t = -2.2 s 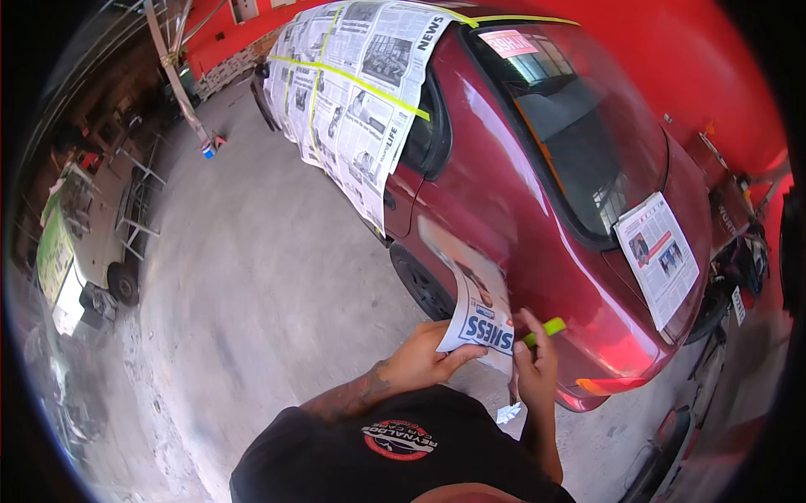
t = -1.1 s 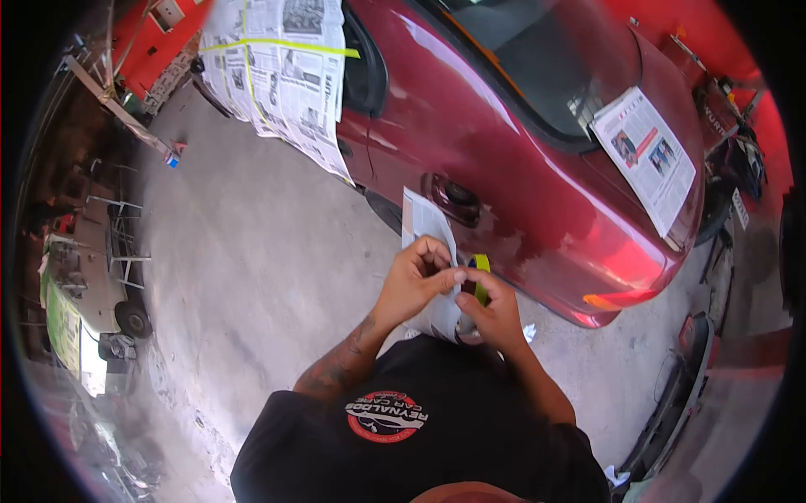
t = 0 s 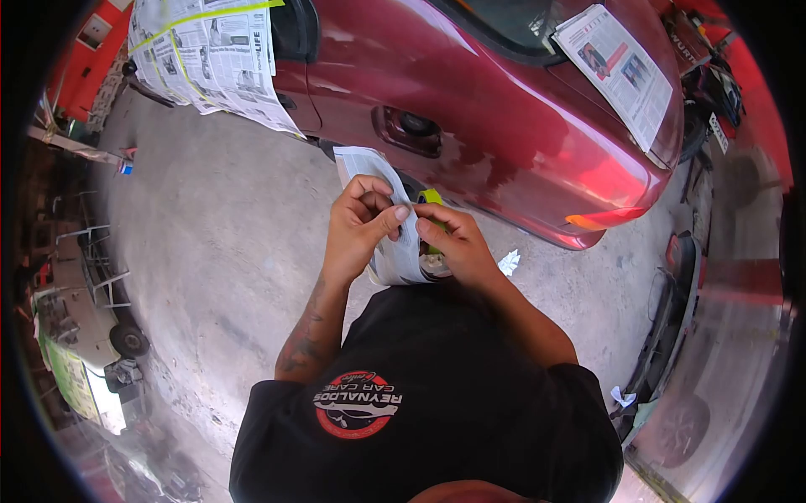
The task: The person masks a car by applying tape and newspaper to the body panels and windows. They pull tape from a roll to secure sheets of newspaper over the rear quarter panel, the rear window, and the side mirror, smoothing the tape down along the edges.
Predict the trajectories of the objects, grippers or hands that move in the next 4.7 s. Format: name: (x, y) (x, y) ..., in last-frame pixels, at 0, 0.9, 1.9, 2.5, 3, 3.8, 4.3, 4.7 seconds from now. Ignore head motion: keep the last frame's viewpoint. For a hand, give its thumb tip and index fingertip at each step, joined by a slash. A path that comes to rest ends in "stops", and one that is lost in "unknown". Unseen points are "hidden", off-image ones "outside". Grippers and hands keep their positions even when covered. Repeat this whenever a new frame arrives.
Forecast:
yellow-green masking tape roll: (432, 209) (439, 216) (436, 194) (428, 192) (420, 190) (555, 178) (640, 178) (681, 181)
large double-page newspaper sheet: (388, 220) (403, 213) (392, 237) (370, 208) (380, 226) (327, 209) (316, 175) (286, 210)
newspaper page with orange food advert: hidden hidden hidden hidden hidden (467, 169) (570, 121) (642, 81)
left hand: (405, 208)/(389, 192) (425, 228)/(397, 154) (360, 209)/(355, 214) (367, 214)/(378, 209) (372, 216)/(364, 226) (250, 217)/(248, 201) (189, 222)/(191, 213) (248, 238)/(247, 237)
right hand: (417, 225)/(401, 215) (432, 204)/(415, 207) (393, 216)/(398, 182) (362, 240)/(382, 180) (402, 209)/(390, 210) (521, 175)/(523, 171) (651, 168)/(647, 163) (677, 136)/(690, 151)

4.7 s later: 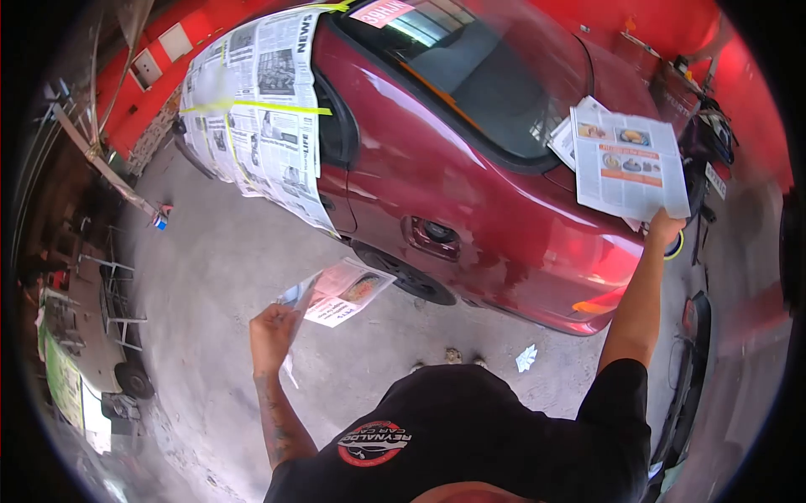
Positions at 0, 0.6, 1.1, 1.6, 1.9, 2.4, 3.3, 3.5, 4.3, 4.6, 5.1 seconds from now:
yellow-green masking tape roll: (674, 245) (467, 291) (470, 282) (440, 283) (510, 248) (645, 183) (552, 206) (542, 247) (492, 267) (441, 282) (429, 297)
large double-page newspaper sheet: (330, 297) (375, 325) (394, 298) (416, 272) (427, 261) (407, 240) (426, 285) (437, 294) (382, 330) (418, 343) (363, 343)
newspaper page with orange food advert: (628, 163) (611, 167) stops
left hand: (295, 314)/(294, 314) (383, 351)/(387, 343) (414, 352)/(410, 340) (422, 326)/(415, 295) (373, 294)/(381, 290) (207, 216)/(213, 211) (434, 238)/(413, 174) (421, 253)/(420, 246) (367, 293)/(357, 259) (411, 310)/(403, 284) (429, 299)/(413, 285)
right hand: (665, 204)/(679, 214) (419, 334)/(417, 286) (433, 304)/(435, 294) (423, 311)/(419, 309) (476, 272)/(469, 261) (613, 168)/(606, 174) (496, 225)/(503, 219) (489, 286)/(502, 266) (459, 300)/(462, 290) (420, 306)/(417, 272) (435, 330)/(431, 317)

